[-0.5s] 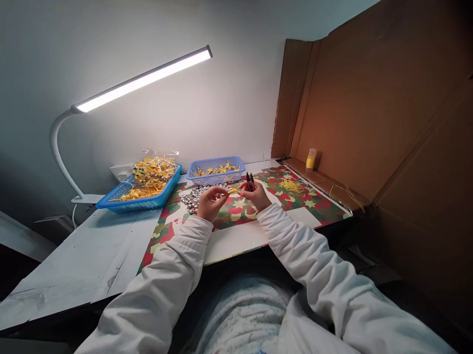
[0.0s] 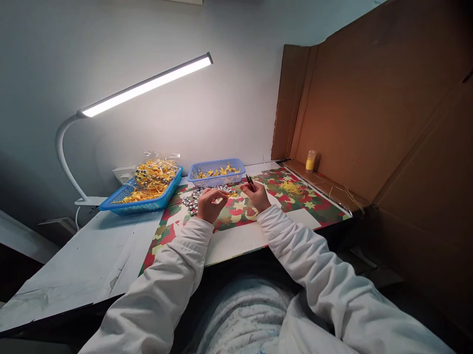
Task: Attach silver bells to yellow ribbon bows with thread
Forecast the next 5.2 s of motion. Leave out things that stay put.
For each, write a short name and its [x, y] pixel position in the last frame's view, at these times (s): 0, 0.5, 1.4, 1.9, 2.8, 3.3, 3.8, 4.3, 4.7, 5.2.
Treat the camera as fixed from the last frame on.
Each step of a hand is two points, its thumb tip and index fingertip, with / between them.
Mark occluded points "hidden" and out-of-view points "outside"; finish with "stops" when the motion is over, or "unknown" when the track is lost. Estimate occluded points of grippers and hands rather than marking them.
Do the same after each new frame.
red-handled thread snips: [251, 184] [243, 186] [261, 200] stops
left hand: [227, 197]/[227, 201] [230, 199]/[229, 203] [196, 206]/[195, 203] [218, 209]/[216, 211] [216, 183]/[216, 186] [227, 195]/[229, 195] [231, 196]/[233, 197] [221, 186]/[221, 188] [219, 185]/[218, 189] [198, 184]/[193, 188]
right hand: [239, 186]/[240, 190] [234, 192]/[236, 194] [247, 200]/[247, 200] [245, 197]/[244, 196] [237, 193]/[238, 194] [234, 193]/[229, 188] [233, 193]/[232, 195] [223, 213]/[226, 210] [223, 211]/[225, 211] [226, 208]/[230, 210]

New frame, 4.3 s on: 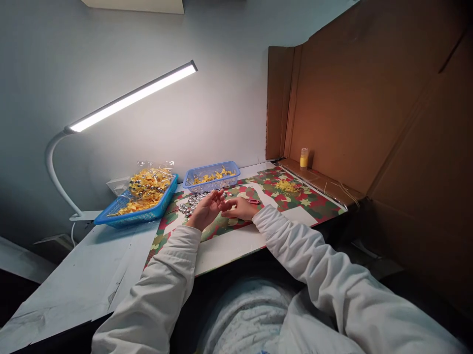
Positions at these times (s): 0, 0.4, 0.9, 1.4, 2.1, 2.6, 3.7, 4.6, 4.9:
left hand: [217, 191]/[217, 192] [215, 190]/[213, 194] [193, 190]/[189, 194] [224, 203]/[226, 207] [223, 199]/[223, 200] [225, 201]/[225, 204] [219, 197]/[221, 198] [231, 208]/[227, 211] [228, 202]/[224, 206]
right hand: [220, 217]/[223, 213] [220, 215]/[223, 215] [223, 212]/[227, 213] [226, 208]/[228, 208] [226, 213]/[227, 214] [225, 209]/[224, 207] [224, 201]/[227, 204] [228, 204]/[229, 207] [224, 202]/[226, 203]

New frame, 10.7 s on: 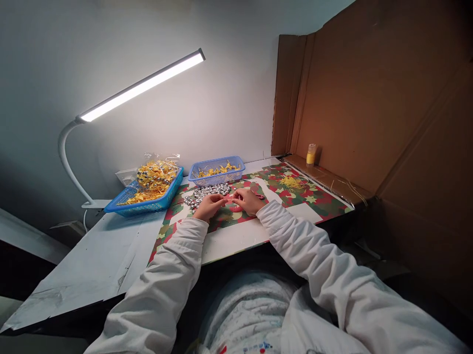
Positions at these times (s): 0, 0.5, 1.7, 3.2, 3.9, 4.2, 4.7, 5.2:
left hand: [229, 200]/[225, 205] [227, 200]/[225, 204] [227, 203]/[222, 208] [233, 202]/[232, 204] [229, 196]/[228, 200] [223, 191]/[222, 194] [225, 193]/[224, 197] [226, 193]/[225, 197]
right hand: [232, 200]/[233, 201] [235, 206]/[236, 206] [234, 204]/[235, 207] [231, 200]/[231, 202] [245, 195]/[249, 195] [234, 192]/[236, 197] stops

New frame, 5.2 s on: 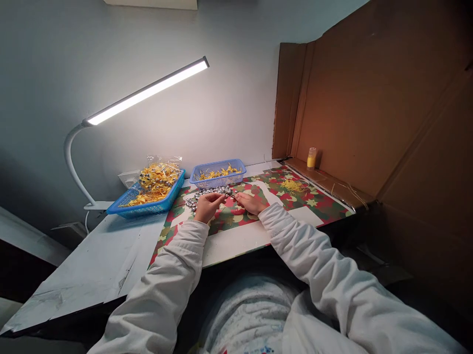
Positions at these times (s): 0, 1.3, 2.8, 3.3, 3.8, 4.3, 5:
left hand: [227, 196]/[226, 200] [235, 201]/[233, 203] [231, 195]/[230, 199] [230, 196]/[230, 199] [232, 197]/[230, 200] [227, 193]/[226, 196] [241, 206]/[241, 208]
right hand: [235, 195]/[235, 202] [233, 200]/[229, 202] [239, 190]/[243, 195] [237, 192]/[244, 198] [238, 190]/[245, 196] [241, 198]/[247, 198] [234, 199]/[230, 199]

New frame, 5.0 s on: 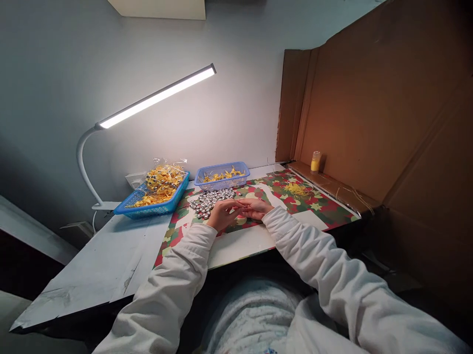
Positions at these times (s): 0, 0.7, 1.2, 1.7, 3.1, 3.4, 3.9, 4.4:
handful of yellow ribbon bows: hidden hidden hidden [159, 192] [235, 193] stops
yellow ribbon bow: hidden hidden hidden hidden hidden hidden [234, 187] [232, 200]
left hand: [245, 209]/[245, 211] [219, 187]/[218, 188] unknown
right hand: [238, 202]/[234, 201] [244, 193]/[245, 192] [244, 194]/[245, 194] [243, 195]/[244, 195] [246, 193]/[247, 191] [249, 189]/[249, 190] [247, 189]/[248, 192] [238, 197]/[239, 199]

